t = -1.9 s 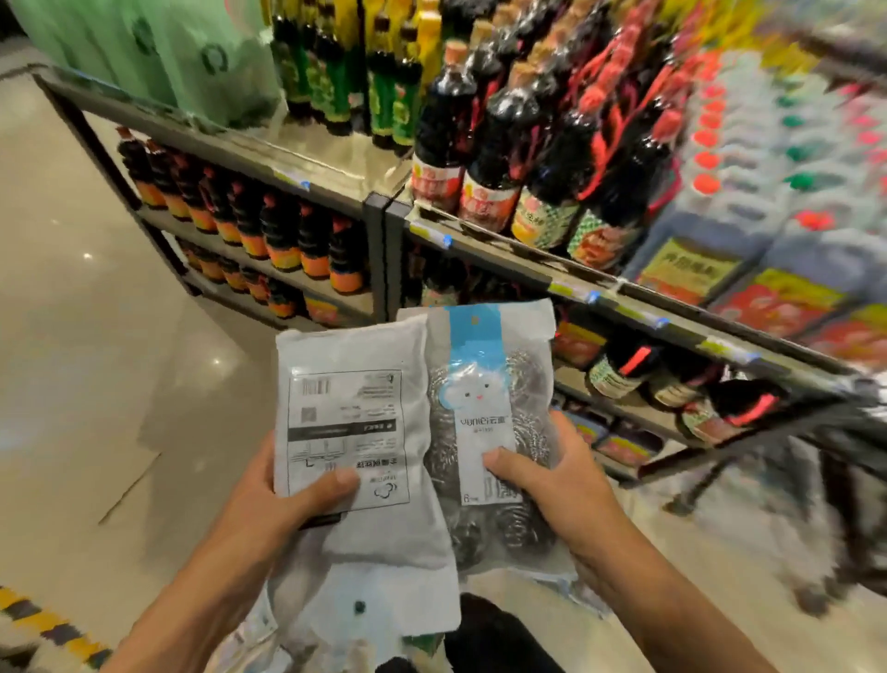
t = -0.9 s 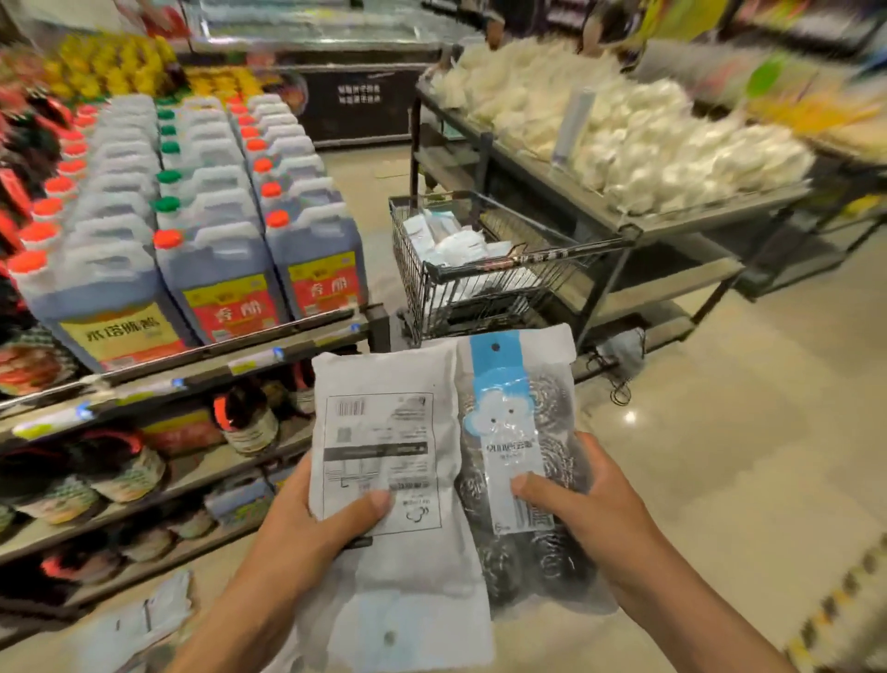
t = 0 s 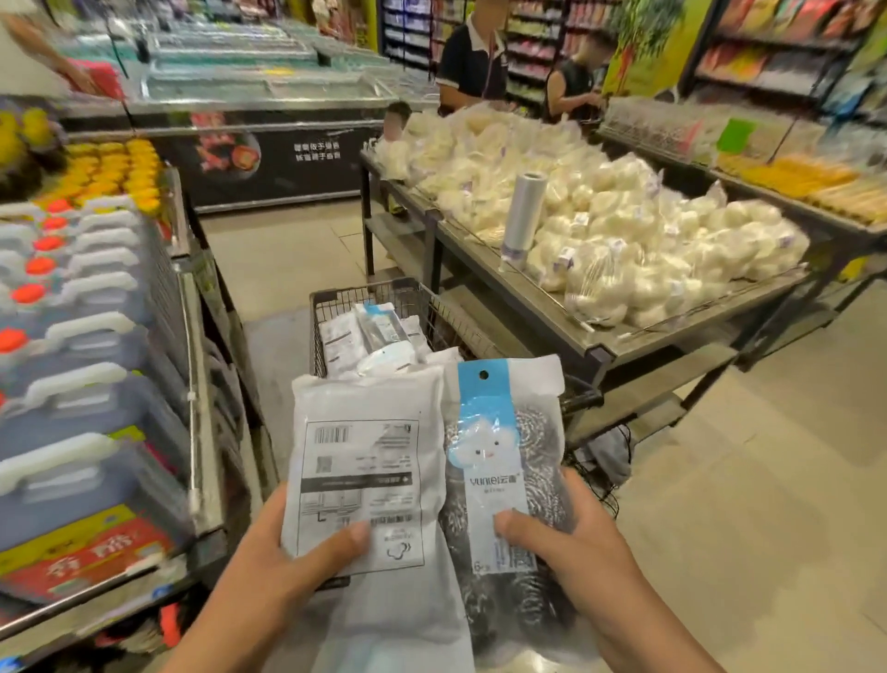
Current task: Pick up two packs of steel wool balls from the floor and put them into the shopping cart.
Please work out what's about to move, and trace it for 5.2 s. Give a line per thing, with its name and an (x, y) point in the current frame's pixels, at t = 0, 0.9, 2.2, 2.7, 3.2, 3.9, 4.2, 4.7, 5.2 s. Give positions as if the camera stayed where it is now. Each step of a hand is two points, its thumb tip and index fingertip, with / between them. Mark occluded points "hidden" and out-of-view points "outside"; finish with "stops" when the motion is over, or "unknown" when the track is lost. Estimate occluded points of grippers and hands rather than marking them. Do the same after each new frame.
white-backed steel wool pack: (374, 527) (376, 322) (383, 323) (385, 323) (382, 318) (382, 318) (382, 318) hidden hidden
clear and blue steel wool pack: (509, 506) (439, 306) (414, 317) (414, 313) (418, 317) (418, 317) (418, 317) hidden hidden
left hand: (370, 540)/(351, 468) (377, 316)/(358, 302) (381, 323)/(368, 318) (392, 325)/(364, 318) (383, 316)/(376, 316) (376, 361)/(380, 350) (383, 454)/(384, 441) outside unknown
right hand: (491, 523)/(511, 473) (427, 309)/(436, 301) (411, 320)/(422, 317) (414, 318)/(430, 310) (419, 318)/(417, 317) (450, 343)/(445, 341) (438, 388)/(436, 389) outside outside

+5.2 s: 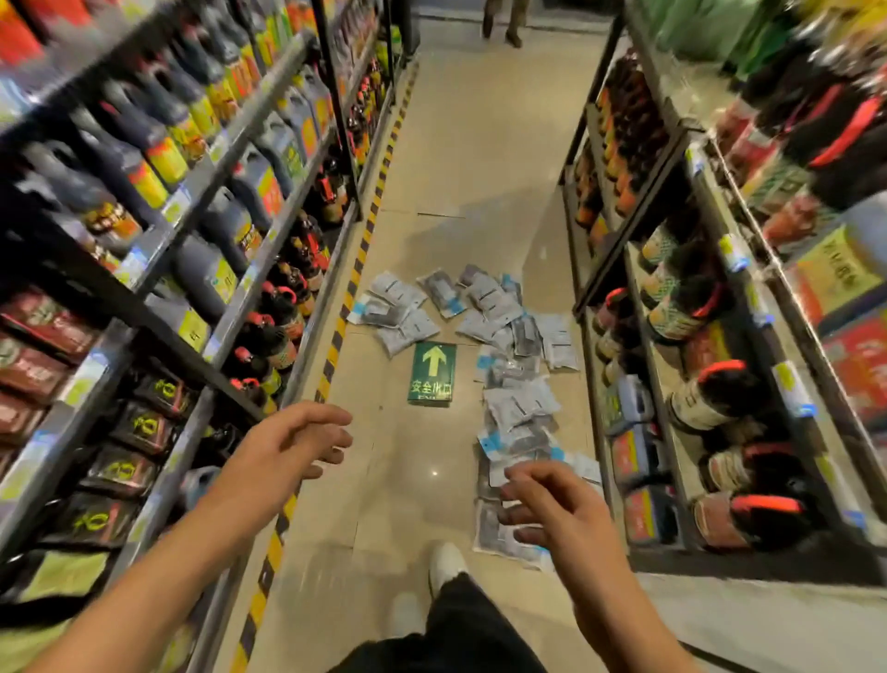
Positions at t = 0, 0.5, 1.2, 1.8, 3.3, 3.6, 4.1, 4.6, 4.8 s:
clear and blue steel wool pack: (376, 312) (376, 312) (376, 312) (376, 312) (394, 255) (396, 186) (468, 103) (524, 79) (551, 82)
white-backed steel wool pack: (407, 330) (407, 330) (407, 330) (407, 330) (447, 245) (464, 179) (537, 116) (572, 132) (586, 157)
left hand: (327, 429)/(348, 423) (375, 266)/(387, 264) (400, 190)/(404, 188) (397, 295)/(399, 293) (397, 240)/(397, 243) (407, 155)/(404, 171) (486, 83)/(486, 93) (536, 57)/(541, 95) (572, 64)/(575, 103)
right hand: (515, 482)/(505, 482) (483, 277)/(476, 280) (451, 198)/(448, 197) (418, 305)/(419, 308) (443, 249)/(446, 246) (469, 180)/(467, 177) (543, 113)/(541, 117) (581, 126)/(590, 138) (598, 159)/(607, 162)

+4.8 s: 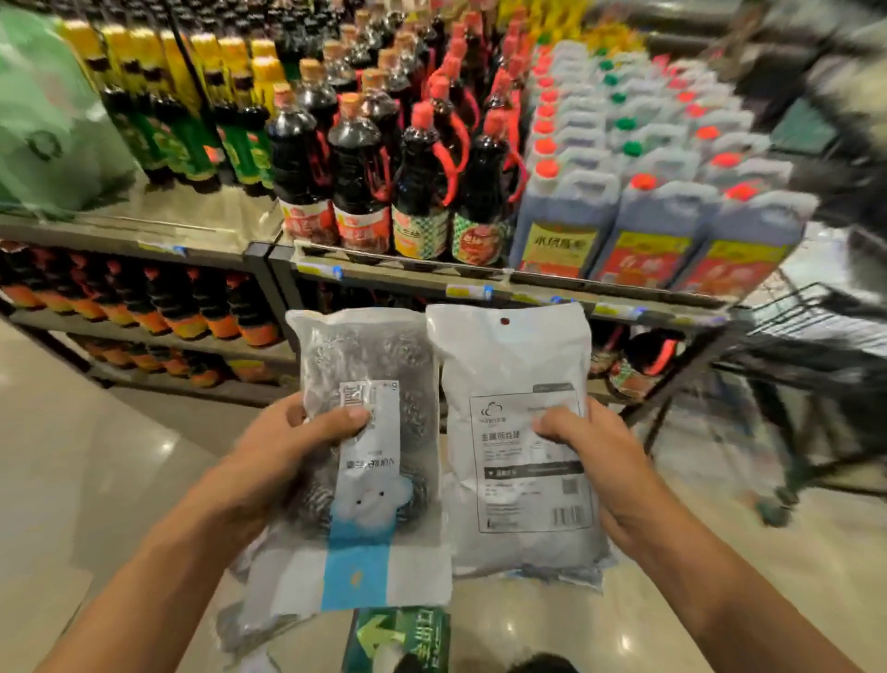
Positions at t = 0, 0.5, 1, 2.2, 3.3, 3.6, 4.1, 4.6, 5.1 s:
clear and blue steel wool pack: (360, 462) (774, 508) outside outside (804, 219) (778, 229) (759, 247) stops
white-backed steel wool pack: (517, 438) outside outside outside (864, 220) (828, 227) (813, 241) stops
left hand: (380, 423)/(371, 418) (808, 473)/(745, 440) outside outside (814, 203)/(794, 203) (779, 220)/(775, 217) (763, 237)/(744, 234) (813, 230)/(783, 224) outside
right hand: (536, 425)/(524, 410) outside outside outside (872, 222)/(863, 221) (834, 227)/(827, 225) (815, 239)/(821, 242) (865, 232)/(866, 234) outside

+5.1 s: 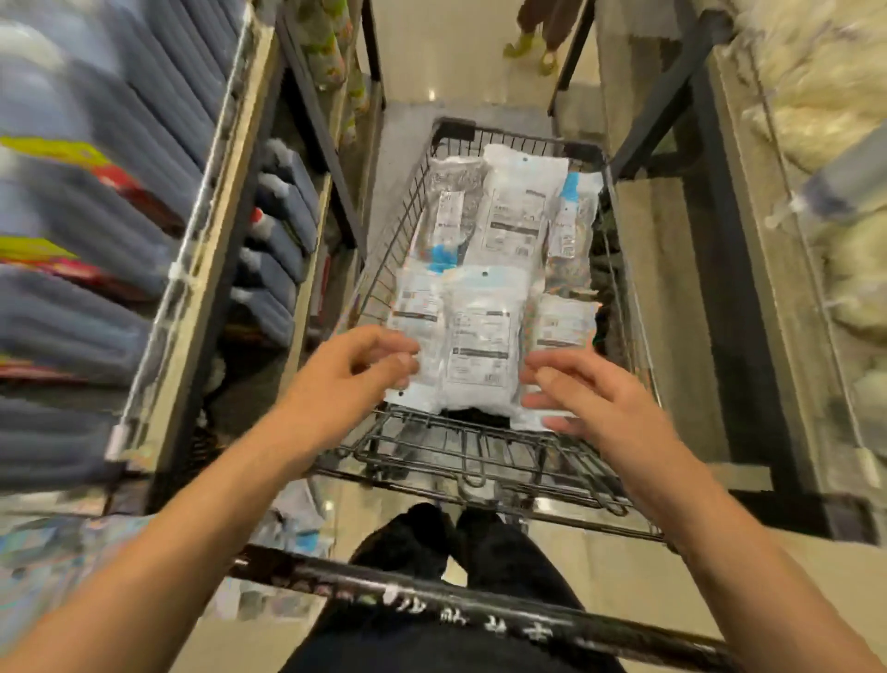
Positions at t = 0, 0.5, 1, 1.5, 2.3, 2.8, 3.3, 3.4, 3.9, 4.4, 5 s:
left hand: (405, 357)/(415, 352) (282, 604)/(300, 586) outside outside unknown
right hand: (542, 372)/(529, 357) (496, 483)/(480, 484) outside outside outside outside outside outside outside outside outside

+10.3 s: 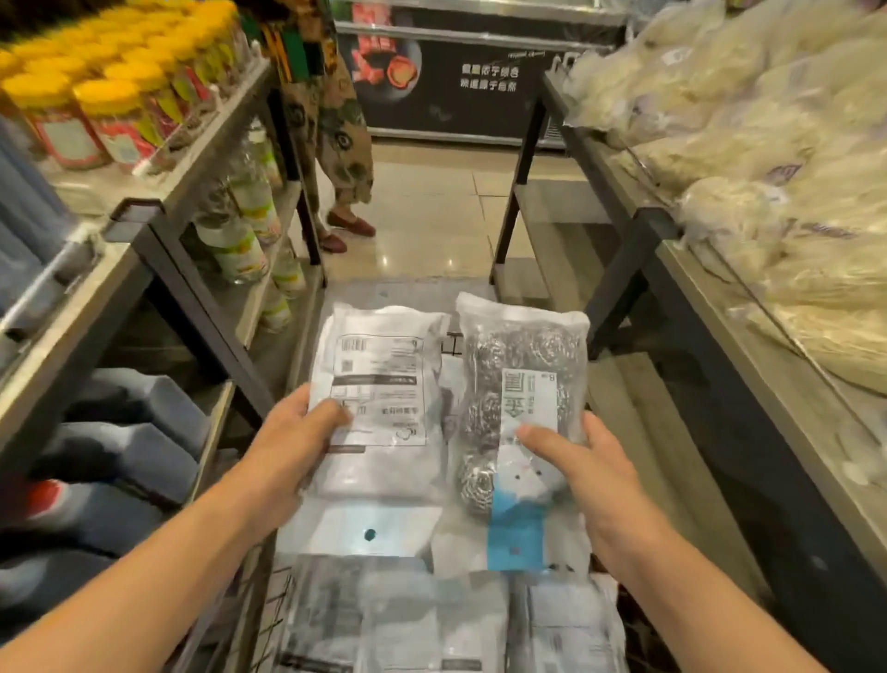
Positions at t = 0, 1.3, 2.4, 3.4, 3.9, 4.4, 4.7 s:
clear and blue steel wool pack: (516, 430) (468, 443) (468, 443) hidden hidden hidden hidden
left hand: (340, 423)/(357, 407) (310, 641)/(319, 564) unknown
right hand: (520, 436)/(533, 407) (457, 629)/(466, 608) unknown

